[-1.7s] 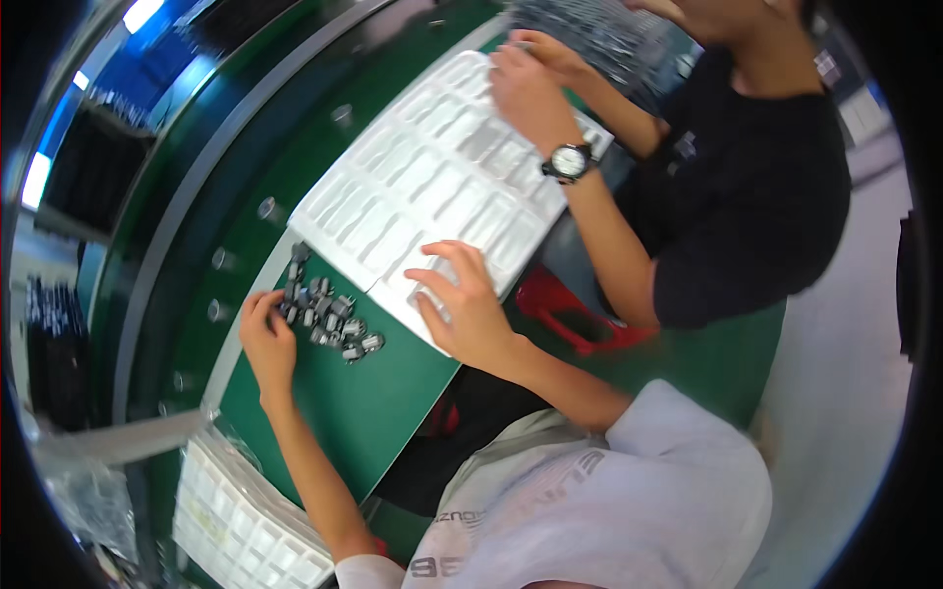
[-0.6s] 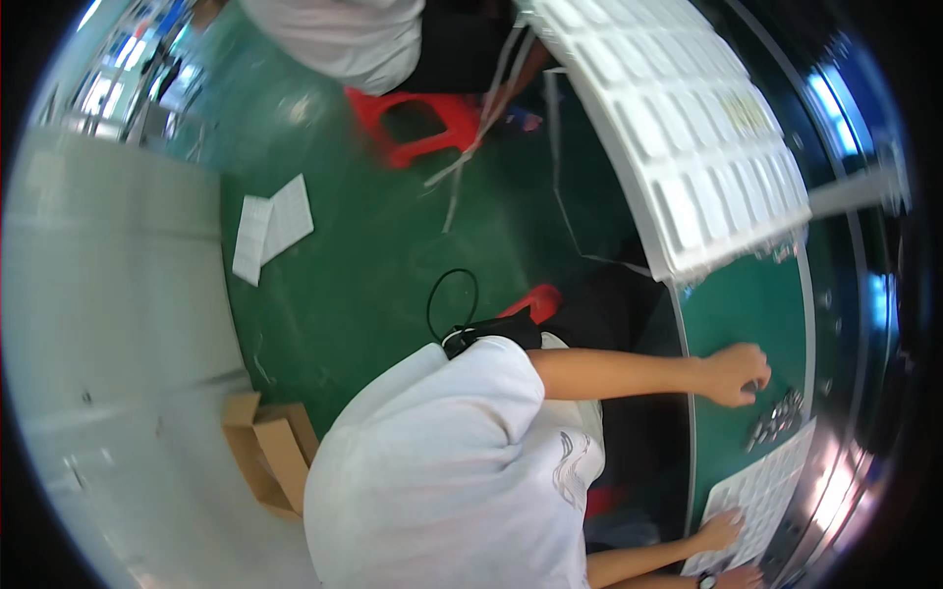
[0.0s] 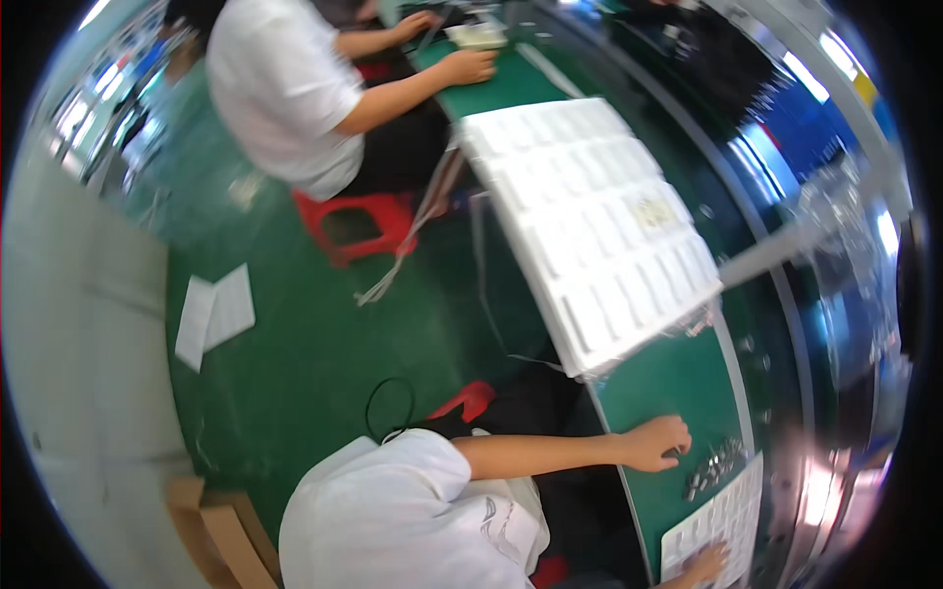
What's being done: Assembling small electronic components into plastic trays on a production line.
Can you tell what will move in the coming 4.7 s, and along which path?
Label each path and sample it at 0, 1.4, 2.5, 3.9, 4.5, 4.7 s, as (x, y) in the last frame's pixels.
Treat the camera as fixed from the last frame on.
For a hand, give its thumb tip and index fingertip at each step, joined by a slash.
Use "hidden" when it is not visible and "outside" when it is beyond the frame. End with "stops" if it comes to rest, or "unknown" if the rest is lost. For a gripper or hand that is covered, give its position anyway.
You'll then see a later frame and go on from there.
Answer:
white plastic tray with yellow label: (597, 228) (597, 228) (606, 215) (611, 180) (595, 202) (598, 209)
dark grey electronic insert: (672, 452) (659, 476) (644, 488) (636, 494) hidden hidden
left hand: (679, 469)/(685, 457) (656, 480)/(668, 461) (627, 300)/(654, 265) (656, 246)/(662, 205) (610, 298)/(637, 291) (626, 314)/(659, 293)
right hand: (729, 555)/(735, 554) (646, 490)/(671, 478) (638, 480)/(648, 474) (631, 482)/(638, 478) (646, 478)/(643, 474) (644, 480)/(644, 475)

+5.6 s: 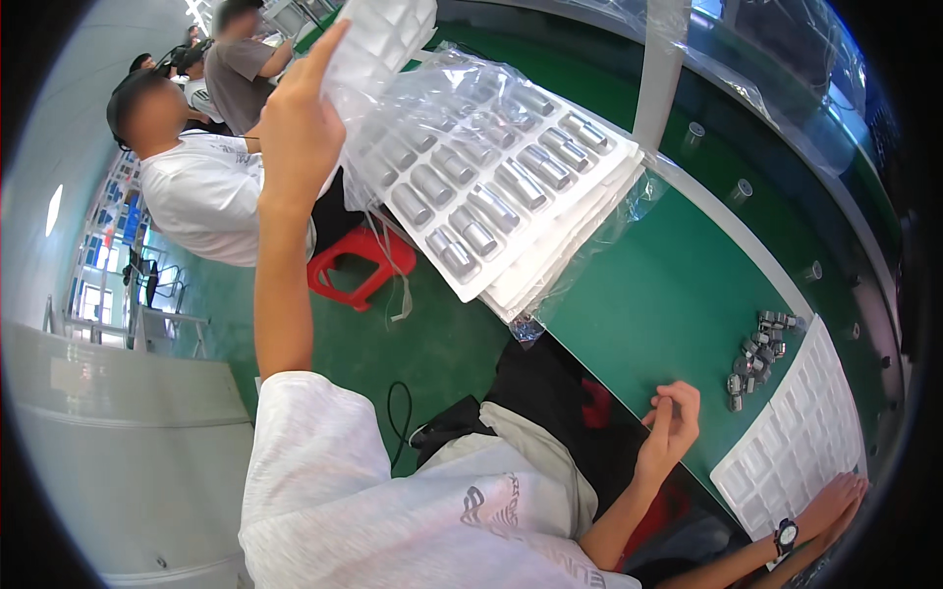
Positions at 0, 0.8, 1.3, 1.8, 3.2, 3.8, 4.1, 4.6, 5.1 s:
white plastic tray with yellow label: (376, 52) (614, 227) (674, 311) (724, 333) (400, 358) (418, 346) (446, 318) (493, 296) (538, 271)
clear plastic sheet: (420, 110) (420, 110) (420, 110) (413, 179) (392, 272) (408, 363) stops
dark grey electronic insert: hidden hidden hidden hidden hidden hidden (496, 366) (532, 383) (524, 380)
left hand: (314, 90)/(345, 18) (557, 419)/(595, 391) (459, 293)/(448, 241) (408, 235)/(425, 220) (332, 405)/(349, 382) (400, 350)/(392, 338) (448, 325)/(444, 316) (499, 319)/(502, 322) (519, 320)/(525, 320)
right hand: (666, 395)/(660, 391) (590, 357)/(577, 330) (713, 499)/(714, 447) unknown

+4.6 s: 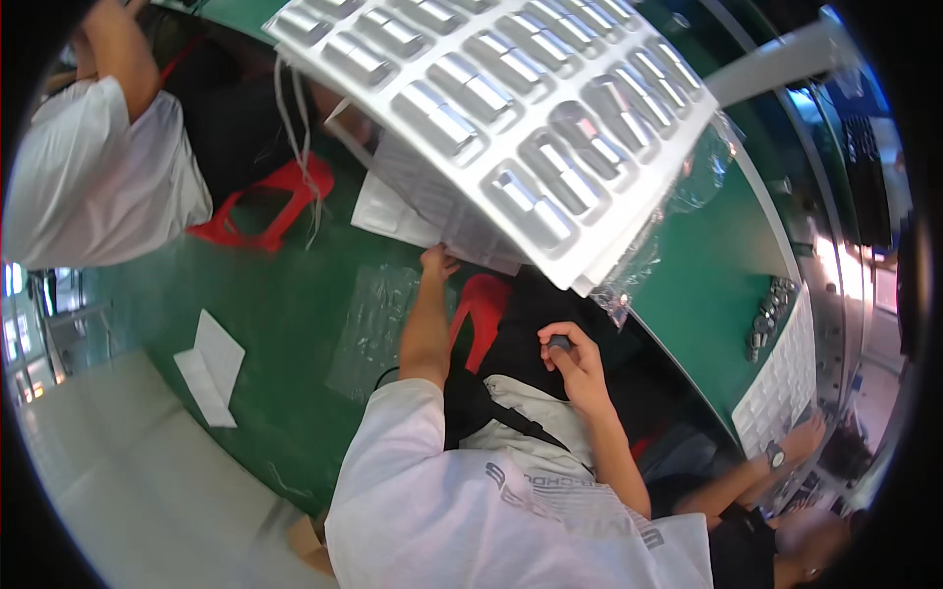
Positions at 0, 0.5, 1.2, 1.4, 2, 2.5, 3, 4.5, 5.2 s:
white plastic tray with yellow label: (427, 214) (481, 183) (420, 267) (403, 280) (450, 313) stops
dark grey electronic insert: (560, 343) (549, 341) (540, 363) (534, 386) (732, 348) (741, 337) (774, 338) (765, 333) (769, 323)
silver cylindrical shell: (547, 227) (547, 227) (547, 227) (547, 227) (547, 227) (679, 313) (767, 322) stops
left hand: (442, 241)/(442, 243) (467, 241)/(473, 240) (439, 294)/(424, 291) (409, 293)/(402, 291) (522, 234)/(553, 195) (645, 324)/(677, 286) (747, 334)/(771, 302) (747, 342)/(769, 310) (747, 334)/(765, 300)
right hand: (546, 353)/(537, 338) (540, 347)/(531, 332) (535, 372)/(517, 354) (533, 393)/(518, 381) (718, 347)/(735, 314) (737, 350)/(751, 324) (765, 353)/(784, 334) (759, 343)/(771, 310) (765, 335)/(774, 302)

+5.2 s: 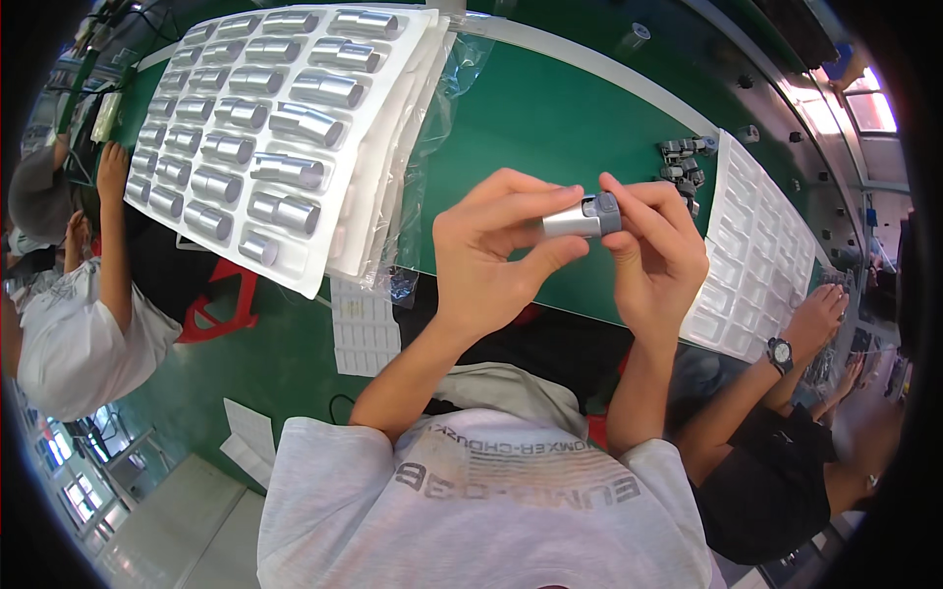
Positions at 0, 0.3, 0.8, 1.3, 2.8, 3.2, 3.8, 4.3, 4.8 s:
dark grey electronic insert: (606, 214) (588, 191) (585, 220) hidden hidden hidden hidden hidden hidden
silver cylindrical shell: (567, 219) (560, 211) (574, 239) (567, 209) hidden hidden hidden hidden hidden
silver cylindrical shell: (292, 116) (292, 116) (292, 116) (292, 116) (460, 191) (474, 138) (516, 162) (527, 188) (546, 192)
dark grey electronic insert: hidden hidden hidden hidden hidden (553, 78) (559, 131) (552, 170) (551, 159)
left hand: (578, 244)/(576, 188) (579, 233)/(562, 192) (584, 257)/(559, 213) (571, 229)/(537, 176) (466, 231)/(438, 164) (481, 158)/(467, 112) (520, 187)/(502, 134) (516, 189)/(530, 157) (511, 178)/(542, 167)
right hand: (596, 236)/(605, 181) (566, 233)/(589, 171) (574, 244)/(578, 197) (565, 239)/(569, 186) outside (554, 104)/(556, 42) (569, 161)/(563, 112) (564, 193)/(561, 158) (513, 207)/(527, 130)

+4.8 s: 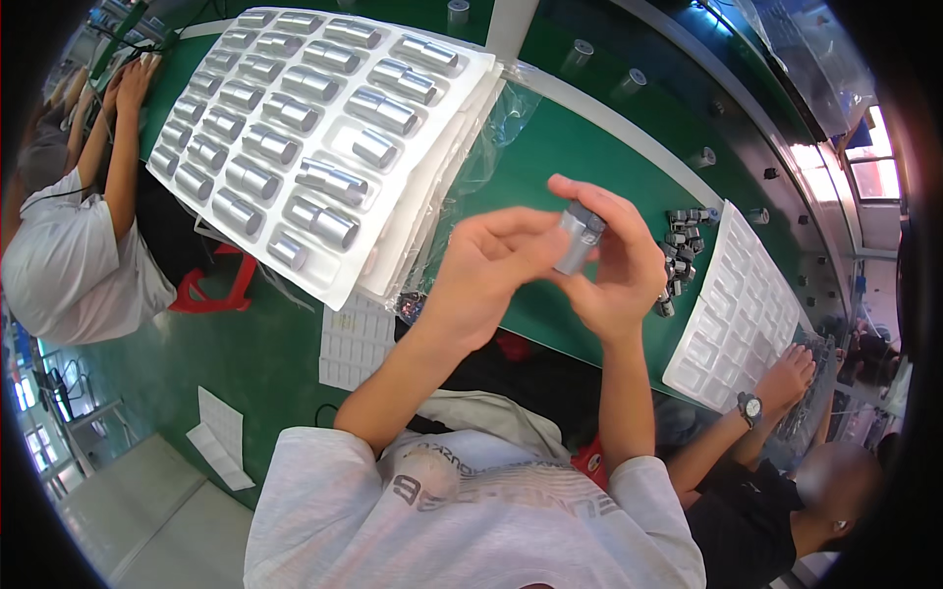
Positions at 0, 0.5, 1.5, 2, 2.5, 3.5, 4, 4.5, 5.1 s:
silver cylindrical shell: (575, 247) (552, 223) hidden hidden hidden hidden hidden hidden hidden
silver cylindrical shell: (314, 174) (314, 174) (271, 167) (508, 224) (588, 238) (576, 254) (575, 259) (579, 261) (593, 255)
dark grey electronic insert: hidden hidden hidden (712, 96) (655, 219) (606, 251) (604, 254) (608, 258) (608, 235)
left hand: (550, 231)/(573, 224) (547, 229)/(548, 213) (282, 190)/(273, 144) (513, 249)/(500, 167) (585, 267)/(588, 204) (577, 268)/(591, 221) (585, 284)/(586, 226) (582, 283)/(583, 230) (589, 251)/(598, 225)
right hand: (544, 256)/(571, 192) (559, 253)/(574, 200) (704, 97)/(704, 81) (715, 100)/(721, 73) (649, 238)/(658, 185) (607, 272)/(612, 246) (609, 268)/(615, 248) (613, 266)/(618, 253) (576, 253)/(620, 208)

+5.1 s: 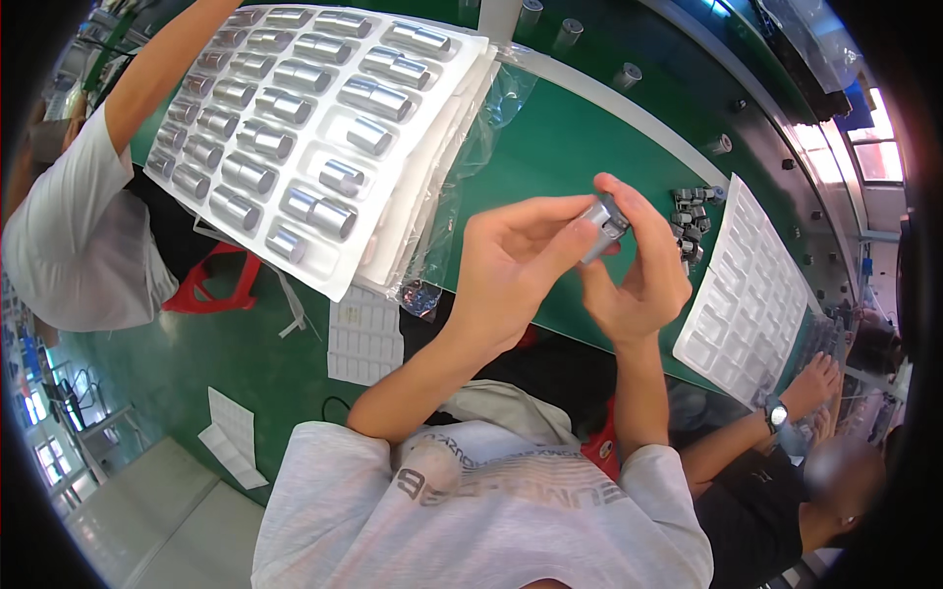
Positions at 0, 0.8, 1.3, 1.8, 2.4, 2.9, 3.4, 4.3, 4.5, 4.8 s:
silver cylindrical shell: (597, 234) (666, 116) (654, 74) hidden hidden hidden hidden hidden hidden hidden
dark grey electronic insert: (611, 214) (680, 118) (658, 68) hidden hidden hidden hidden hidden hidden hidden
silver cylindrical shell: (342, 175) (342, 175) (345, 178) (368, 235) (561, 219) (567, 220) (566, 219) (566, 237) (564, 234) (576, 230)
dark grey electronic insert: hidden hidden hidden hidden (688, 110) (648, 189) (630, 206) (600, 237) (595, 227) (593, 218)
left hand: (592, 230)/(601, 204) (521, 230)/(529, 163) (338, 204)/(341, 163) (380, 252)/(349, 206) (569, 232)/(553, 199) (574, 234)/(560, 199) (568, 240)/(553, 193) (577, 267)/(569, 226) (579, 258)/(566, 223) (584, 244)/(562, 219)
right hand: (579, 234)/(622, 185) (652, 122)/(660, 98) (657, 73)/(657, 59) (694, 89)/(689, 65) (697, 125)/(700, 69) (638, 213)/(642, 150) (619, 227)/(637, 178) (601, 264)/(619, 246) (583, 254)/(612, 212) (567, 233)/(601, 196)

